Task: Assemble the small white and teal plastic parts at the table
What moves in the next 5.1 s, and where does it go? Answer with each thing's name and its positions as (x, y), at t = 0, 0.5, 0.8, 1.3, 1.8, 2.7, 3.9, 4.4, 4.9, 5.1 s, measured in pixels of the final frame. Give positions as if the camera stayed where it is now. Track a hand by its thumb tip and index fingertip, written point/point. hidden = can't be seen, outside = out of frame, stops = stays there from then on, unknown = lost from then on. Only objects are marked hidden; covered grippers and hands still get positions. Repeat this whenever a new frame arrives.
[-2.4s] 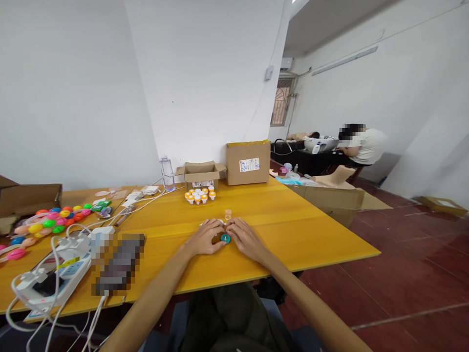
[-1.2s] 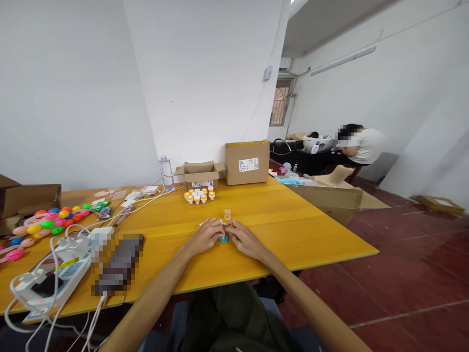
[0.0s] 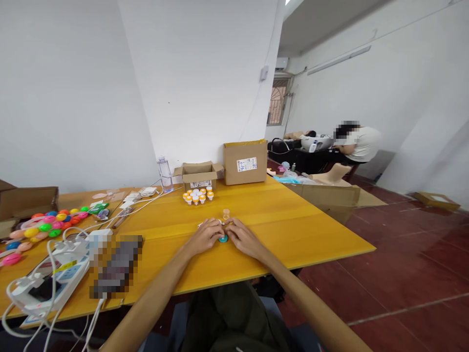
left hand: (223, 234)/(224, 241) (223, 233)/(225, 241) (223, 234)/(224, 241) (223, 234)/(224, 240) (223, 234)/(224, 241) (224, 234)/(224, 241) (224, 233)/(225, 241) (215, 228)/(216, 230) (214, 235)/(215, 238) (214, 235)/(214, 238)
right hand: (228, 232)/(223, 236) (228, 234)/(221, 235) (229, 234)/(223, 236) (229, 233)/(223, 235) (230, 235)/(222, 238) (233, 233)/(224, 236) (237, 232)/(227, 233) (235, 234)/(221, 225) (229, 231)/(224, 232) (228, 231)/(224, 234)

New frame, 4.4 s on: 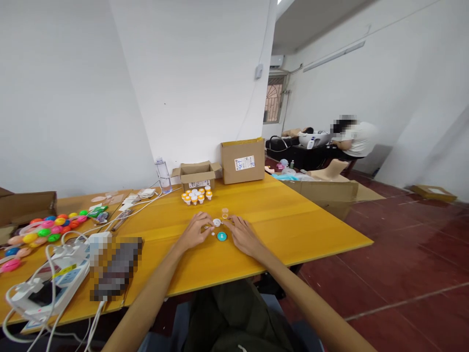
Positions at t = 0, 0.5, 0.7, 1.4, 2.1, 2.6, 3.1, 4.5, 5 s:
teal round plastic base: (222, 237) (222, 237) (222, 237) (222, 237) (222, 236) (214, 229) (208, 224) stops
left hand: (214, 227)/(216, 229) (213, 234)/(215, 237) (213, 234)/(214, 238) (218, 231)/(217, 234) (219, 230)/(219, 234) (209, 224)/(210, 228) (204, 220)/(206, 224) (208, 228)/(208, 226) (210, 230)/(208, 226)
right hand: (234, 233)/(220, 224) (229, 230)/(223, 231) (227, 230)/(224, 233) (229, 229)/(227, 234) (221, 240)/(219, 234) (212, 232)/(211, 227) (205, 228)/(206, 224) (208, 231)/(206, 226) (211, 227)/(207, 226)

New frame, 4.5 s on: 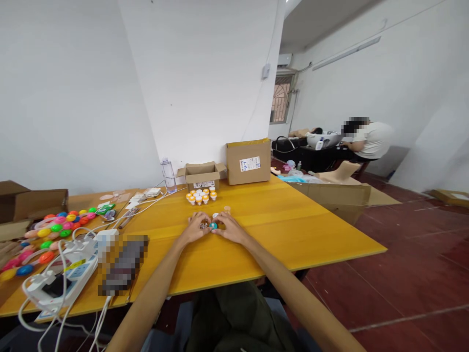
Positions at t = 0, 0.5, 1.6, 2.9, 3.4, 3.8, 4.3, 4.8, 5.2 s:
right hand: (212, 231)/(210, 226) (215, 228)/(211, 226) (215, 226)/(212, 227) (215, 226)/(213, 228) (214, 225)/(213, 228) (215, 226)/(213, 228) (216, 224)/(213, 227) (223, 222)/(223, 224) (225, 234)/(228, 229)

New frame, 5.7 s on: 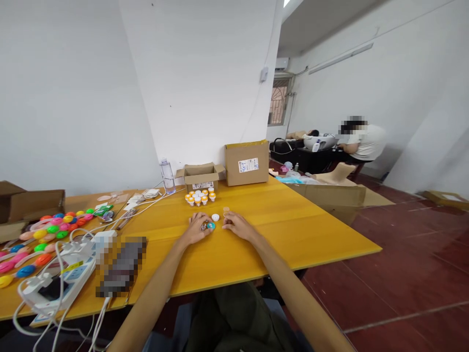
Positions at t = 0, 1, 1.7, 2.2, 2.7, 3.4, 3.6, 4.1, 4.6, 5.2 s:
right hand: (222, 227)/(223, 228) (219, 226)/(220, 227) (218, 224)/(216, 227) (214, 224)/(212, 226) (212, 225)/(211, 227) (213, 225)/(211, 227) (214, 225)/(211, 227) (214, 226)/(210, 228) (215, 221)/(210, 223) (217, 222)/(213, 225)

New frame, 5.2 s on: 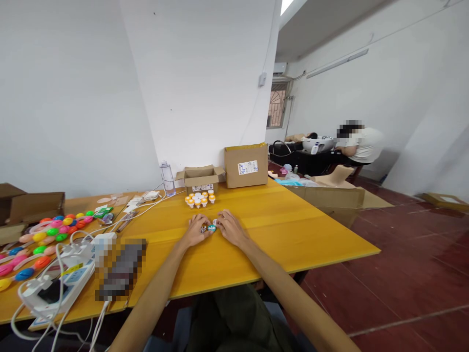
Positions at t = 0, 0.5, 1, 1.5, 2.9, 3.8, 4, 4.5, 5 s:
left hand: (211, 232)/(212, 227) (212, 232)/(212, 228) (212, 232)/(213, 228) (212, 232)/(213, 227) (212, 232)/(213, 227) (212, 232)/(212, 227) (213, 232)/(212, 227) (213, 232)/(212, 226) (206, 221)/(206, 218)
right hand: (217, 225)/(213, 227) (216, 218)/(218, 221) (213, 222)/(215, 223) (210, 231)/(210, 229) (217, 230)/(210, 232) (214, 226)/(208, 223) (213, 226)/(207, 228) (212, 226)/(207, 226) (218, 218)/(213, 218)

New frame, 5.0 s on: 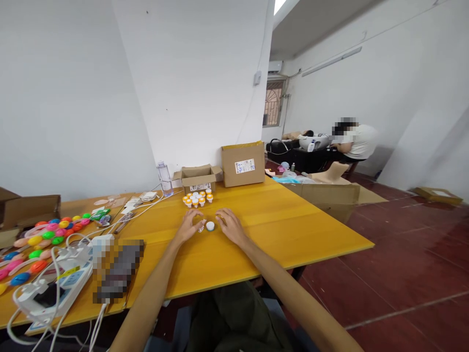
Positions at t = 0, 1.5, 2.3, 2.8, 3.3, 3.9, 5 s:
small white plastic shell piece: (201, 230) (209, 220) (216, 214) (214, 213) (212, 216) (212, 219) (213, 220)
small white plastic shell piece: hidden hidden (193, 225) (197, 217) (206, 216) (208, 219) (210, 221)
left hand: (204, 221)/(204, 218) (210, 219)/(210, 223) (192, 228)/(194, 226) (199, 215)/(200, 220) (208, 218)/(209, 216) (212, 221)/(213, 218) (213, 222)/(213, 222)

